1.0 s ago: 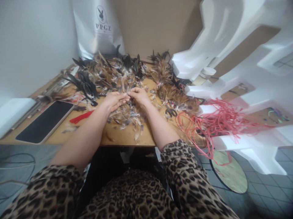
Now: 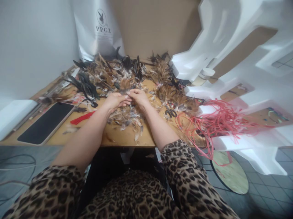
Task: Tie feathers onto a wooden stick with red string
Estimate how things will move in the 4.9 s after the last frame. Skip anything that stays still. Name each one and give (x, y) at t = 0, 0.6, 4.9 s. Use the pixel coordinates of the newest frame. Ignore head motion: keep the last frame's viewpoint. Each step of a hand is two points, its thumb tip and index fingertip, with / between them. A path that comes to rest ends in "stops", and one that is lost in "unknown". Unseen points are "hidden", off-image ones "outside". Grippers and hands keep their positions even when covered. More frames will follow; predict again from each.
brown feather bundle: (125, 86) (126, 85) (114, 83)
left hand: (129, 97)/(129, 99) (130, 98)/(129, 102) (117, 88)/(118, 88)
right hand: (126, 92)/(129, 92) (126, 93)/(128, 93) (138, 111)/(138, 114)

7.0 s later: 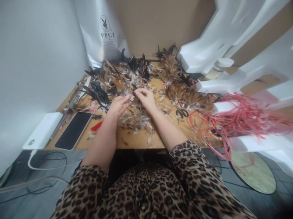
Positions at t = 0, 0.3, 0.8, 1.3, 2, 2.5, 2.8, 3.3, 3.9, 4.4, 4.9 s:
brown feather bundle: (127, 89) (128, 91) (128, 91) (128, 91) (130, 91) (136, 90) (136, 90) (123, 87) stops
small black feather bunch: hidden hidden hidden hidden hidden hidden hidden (140, 95) (157, 75) (157, 80) (157, 81)
left hand: (130, 96)/(130, 97) (133, 98)/(134, 99) (133, 99)/(133, 100) (134, 99)/(133, 102) (137, 103)/(136, 105) (139, 102)/(137, 102) (137, 101)/(135, 103) (126, 93)/(126, 96) stops
right hand: (135, 92)/(134, 94) (133, 96)/(135, 97) (135, 93)/(137, 95) (132, 96)/(134, 97) (131, 100)/(136, 102) (134, 97)/(139, 100) (134, 96)/(138, 100) (140, 103)/(143, 104) (152, 85)/(153, 88) (145, 90)/(146, 91) unknown

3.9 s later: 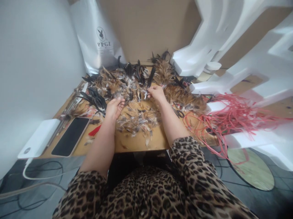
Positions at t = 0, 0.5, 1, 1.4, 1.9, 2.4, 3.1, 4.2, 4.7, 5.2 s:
brown feather bundle: (117, 91) (117, 90) (119, 91) (120, 92) (125, 94) (125, 93) (127, 94) (127, 92) (130, 92) (122, 93)
small black feather bunch: (151, 78) (152, 84) stops
left hand: (121, 97)/(121, 99) (121, 97)/(122, 98) (122, 98)/(123, 99) (125, 99)/(125, 101) (129, 100)/(129, 102) (130, 101)/(129, 103) (132, 102)/(130, 104) (130, 100)/(129, 104) (133, 102)/(131, 105) (128, 99)/(128, 101)
right hand: (148, 89)/(149, 91) (141, 94)/(142, 94) unknown

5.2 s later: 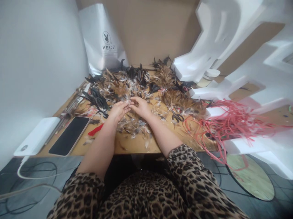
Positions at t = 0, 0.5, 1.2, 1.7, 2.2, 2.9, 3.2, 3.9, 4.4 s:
brown feather bundle: (124, 94) (124, 93) (125, 94) (125, 94) (118, 90) (125, 96) (125, 96) (129, 96) (128, 96)
red string piece: hidden hidden hidden hidden (105, 101) (131, 101) (134, 103) (137, 103) (137, 103)
right hand: (130, 105)/(130, 99) (130, 105)/(131, 101) (110, 113)/(108, 116) (92, 114)/(94, 114) (109, 101)/(113, 102) (134, 103)/(135, 104) (141, 97)/(139, 99) stops

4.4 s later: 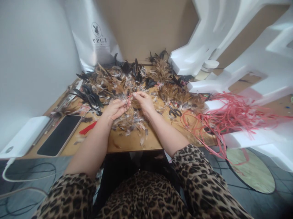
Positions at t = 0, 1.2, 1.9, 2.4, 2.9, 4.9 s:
brown feather bundle: (121, 91) (112, 88) (118, 91) (118, 90) (117, 89) hidden
red string piece: (130, 98) (129, 97) (130, 98) (127, 98) (135, 94) hidden
left hand: (127, 102)/(127, 102) (118, 94)/(117, 95) (126, 100)/(126, 99) (125, 98)/(123, 100) (124, 98)/(122, 100) unknown
right hand: (133, 93)/(134, 95) (134, 94)/(135, 97) (133, 95)/(132, 95) (132, 95)/(133, 96) (138, 91)/(140, 93) (81, 97)/(84, 100)

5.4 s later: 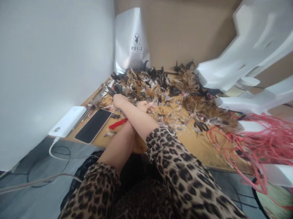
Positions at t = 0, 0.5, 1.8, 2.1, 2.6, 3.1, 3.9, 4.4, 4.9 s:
brown feather bundle: (152, 96) hidden (148, 95) (146, 92) (148, 93) (149, 95) (155, 98) (152, 96) (154, 97)
red string piece: hidden (129, 96) (161, 97) (163, 97) (156, 102) (155, 105) (156, 107) hidden hidden
left hand: (154, 103)/(153, 107) (153, 99)/(151, 102) (150, 104)/(152, 103) (148, 101)/(150, 100) (151, 101)/(152, 102) (151, 102)/(153, 103) (158, 107)/(154, 109) (152, 101)/(151, 103) (154, 105)/(154, 108)
right hand: (112, 105)/(114, 102) (128, 92)/(129, 94) (170, 94)/(168, 94) (178, 94)/(177, 95) (160, 99)/(159, 97) (158, 103)/(159, 105) (158, 104)/(157, 106) stops

